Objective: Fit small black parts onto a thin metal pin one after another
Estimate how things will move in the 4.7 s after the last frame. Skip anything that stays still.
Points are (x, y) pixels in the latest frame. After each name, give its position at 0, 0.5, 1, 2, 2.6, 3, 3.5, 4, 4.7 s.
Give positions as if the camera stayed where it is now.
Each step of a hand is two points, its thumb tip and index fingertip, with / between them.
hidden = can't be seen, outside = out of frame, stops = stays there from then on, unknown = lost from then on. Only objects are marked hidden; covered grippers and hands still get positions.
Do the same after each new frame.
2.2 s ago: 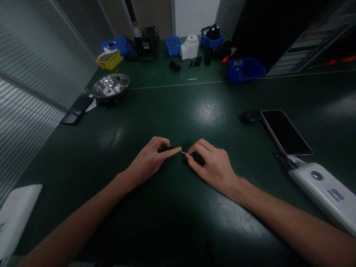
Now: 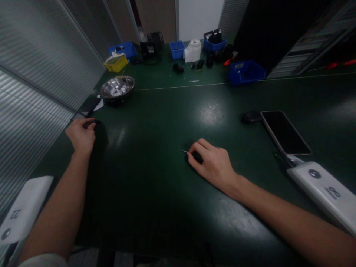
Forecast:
small black part with green tip: (92, 122) (92, 122) (91, 124) (90, 124) (93, 122) (95, 124) (170, 156) (170, 152) (168, 155)
left hand: (96, 124)/(93, 119) (96, 124)/(95, 120) (97, 124)/(95, 120) (98, 122)/(95, 120) (97, 124)/(95, 121) (100, 123)/(99, 121) (181, 158)/(182, 158) (176, 155)/(181, 150) (176, 157)/(183, 153)

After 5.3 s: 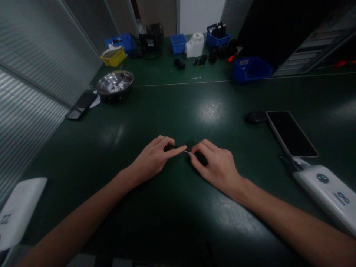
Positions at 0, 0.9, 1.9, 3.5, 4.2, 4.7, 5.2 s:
small black part with green tip: (171, 148) (177, 148) (78, 128) (77, 128) (78, 127) (79, 128) (103, 131)
black-handled metal pin tool: (199, 156) (204, 150) (203, 151) stops
left hand: (167, 154)/(186, 148) (184, 150)/(189, 145) (87, 127)/(85, 122) stops
right hand: (192, 155)/(193, 154) (197, 147)/(199, 149) (196, 148)/(197, 150) stops

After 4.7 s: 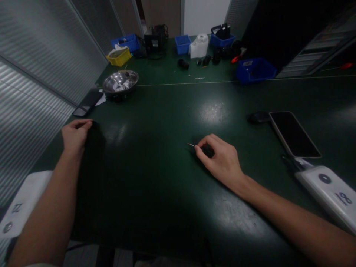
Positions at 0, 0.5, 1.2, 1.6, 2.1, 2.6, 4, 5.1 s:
small black part with green tip: (85, 125) (108, 128) (147, 134) (173, 147) (173, 149) (172, 150) (173, 148) (138, 125)
right hand: (198, 148)/(200, 149) (198, 147)/(199, 149) (199, 145)/(198, 147) (198, 147)/(196, 145) (195, 152)/(196, 154) (194, 154)/(194, 155) (195, 152)/(194, 153) (196, 151)/(198, 152)

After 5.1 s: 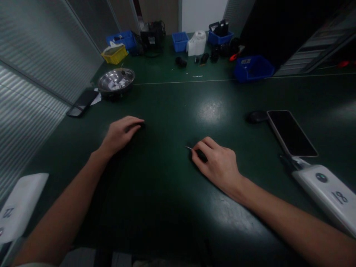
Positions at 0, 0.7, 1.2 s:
small black part with green tip: (135, 125) (79, 122) (81, 122)
left hand: (138, 129)/(143, 123) (87, 122)/(86, 117) (87, 122)/(85, 118)

